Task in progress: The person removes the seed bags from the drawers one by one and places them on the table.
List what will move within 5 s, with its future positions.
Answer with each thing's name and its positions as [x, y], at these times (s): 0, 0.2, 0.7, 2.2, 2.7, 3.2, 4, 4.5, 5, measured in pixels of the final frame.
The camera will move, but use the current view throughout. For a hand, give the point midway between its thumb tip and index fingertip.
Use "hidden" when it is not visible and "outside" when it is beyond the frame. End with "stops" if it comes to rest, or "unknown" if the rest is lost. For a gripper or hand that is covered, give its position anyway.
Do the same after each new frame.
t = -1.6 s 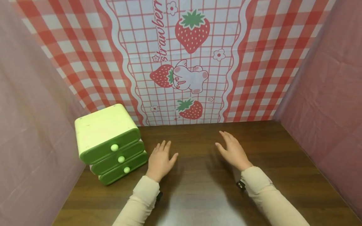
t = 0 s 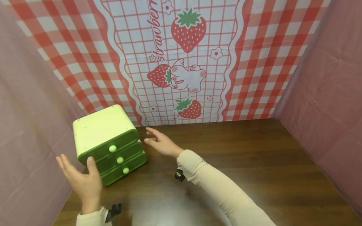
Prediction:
green three-drawer cabinet: [109, 143] [109, 143] [109, 143] [140, 136] [158, 133] [176, 131] [190, 130] stops
green drawer with round knob: [111, 147] [111, 147] [111, 147] [141, 142] [158, 140] [176, 137] [190, 137] stops
left hand: [81, 155] [82, 157] [86, 158] [122, 151] [139, 146] [155, 142] [169, 141] [169, 140] [168, 137]
right hand: [149, 133] [143, 137] [140, 138] [171, 138] [187, 139] [205, 140] [219, 142] [220, 141] [223, 139]

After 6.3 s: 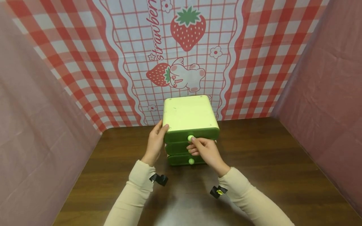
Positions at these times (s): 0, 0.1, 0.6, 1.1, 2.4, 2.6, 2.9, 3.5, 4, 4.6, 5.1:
green drawer with round knob: [191, 136] [191, 136] [191, 136] [193, 144] [196, 162] [196, 162] [196, 162] stops
right hand: [193, 140] [192, 139] [192, 140] [194, 149] [197, 175] [197, 175] [197, 175] [207, 181] [208, 148] [193, 146] [192, 147]

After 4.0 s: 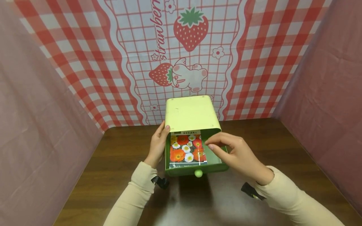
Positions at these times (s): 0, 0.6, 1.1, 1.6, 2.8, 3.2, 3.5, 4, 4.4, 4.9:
right hand: [210, 147] [195, 145] [194, 147] [193, 147] [193, 142] [197, 137] [200, 136] [202, 135] [198, 148] [201, 145]

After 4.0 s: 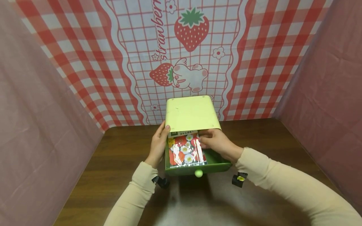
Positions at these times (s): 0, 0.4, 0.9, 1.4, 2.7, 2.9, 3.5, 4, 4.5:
orange and white poppy seed packet: [186, 149] [185, 148] [187, 146] [191, 146] [227, 116] [234, 111] [233, 125] [230, 138] [229, 141]
right hand: [202, 135] [199, 148] [201, 145] [202, 145] [242, 118] [248, 113] [244, 126] [239, 138] [236, 144]

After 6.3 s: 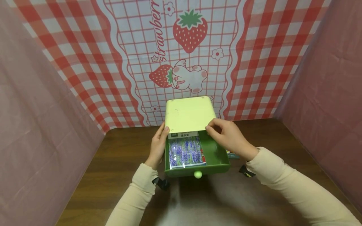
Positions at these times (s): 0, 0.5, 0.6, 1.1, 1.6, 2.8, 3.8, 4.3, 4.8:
purple lavender seed packet: [185, 151] [185, 151] [185, 151] [185, 151] [184, 151] [185, 151] [188, 148] [189, 150] [194, 164]
right hand: [209, 130] [192, 148] [192, 149] [194, 148] [194, 149] [200, 138] [205, 144] [209, 147] [208, 158]

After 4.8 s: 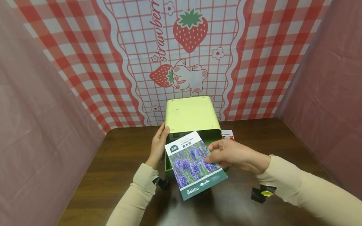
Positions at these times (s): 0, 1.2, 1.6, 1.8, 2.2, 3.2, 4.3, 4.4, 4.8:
purple lavender seed packet: [195, 164] hidden hidden [245, 128] [246, 139] [244, 142] stops

